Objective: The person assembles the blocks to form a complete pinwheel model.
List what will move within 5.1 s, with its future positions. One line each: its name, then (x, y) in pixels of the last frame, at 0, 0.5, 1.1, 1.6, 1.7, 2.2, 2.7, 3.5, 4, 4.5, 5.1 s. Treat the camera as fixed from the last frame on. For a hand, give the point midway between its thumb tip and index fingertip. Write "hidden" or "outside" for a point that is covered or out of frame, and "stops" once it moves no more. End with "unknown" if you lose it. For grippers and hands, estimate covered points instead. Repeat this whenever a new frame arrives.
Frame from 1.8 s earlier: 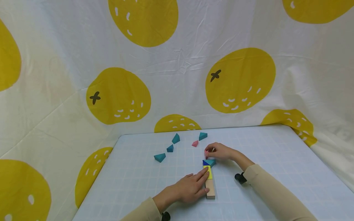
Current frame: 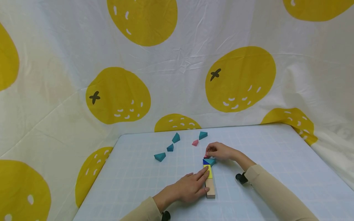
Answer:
large teal triangle block: (203, 135) (203, 135) (203, 135) (203, 135) (203, 135) (203, 135) (203, 135) (203, 135) (202, 138) (204, 142) (204, 149)
right hand: (206, 156) (206, 156) (206, 157) (206, 157) (206, 157) (206, 158) (206, 153) (203, 134) (202, 139) (205, 143) (205, 148)

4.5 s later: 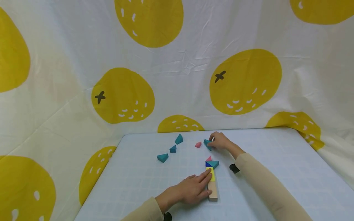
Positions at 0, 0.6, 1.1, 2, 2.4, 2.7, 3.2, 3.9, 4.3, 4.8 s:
large teal triangle block: (207, 144) (207, 151) (207, 152) (206, 154) stops
right hand: (209, 145) (208, 150) (205, 150) (204, 154) (204, 155) (204, 155) (204, 156) (206, 156) (210, 156) (217, 154)

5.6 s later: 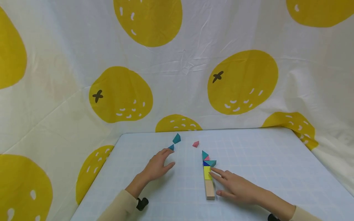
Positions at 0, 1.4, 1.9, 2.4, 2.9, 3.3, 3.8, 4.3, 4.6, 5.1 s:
small dark teal triangle block: (171, 147) (171, 147) (173, 148) (186, 155) (193, 158) (197, 158) stops
left hand: (174, 159) (171, 150) (173, 152) (188, 159) (195, 162) (199, 162) (199, 163) (201, 160) (199, 161) (196, 163)

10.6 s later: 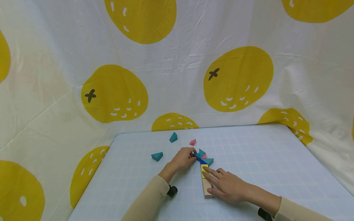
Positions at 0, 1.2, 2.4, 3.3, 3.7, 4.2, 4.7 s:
large teal triangle block: (157, 156) (157, 156) (157, 156) (157, 155) (158, 156) (166, 157) (178, 158)
left hand: (197, 158) (197, 158) (179, 157) (156, 157) (158, 159) (167, 159) (178, 161)

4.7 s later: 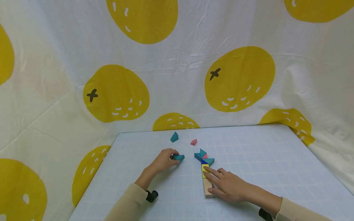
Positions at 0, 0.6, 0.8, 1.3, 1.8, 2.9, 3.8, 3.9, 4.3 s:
large teal triangle block: (179, 158) (189, 159) (191, 160) (192, 159) (192, 159) (194, 159) (189, 162) (189, 162) (192, 161)
left hand: (179, 160) (190, 162) (192, 162) (192, 161) (191, 160) (193, 160) (188, 165) (188, 165) (190, 163)

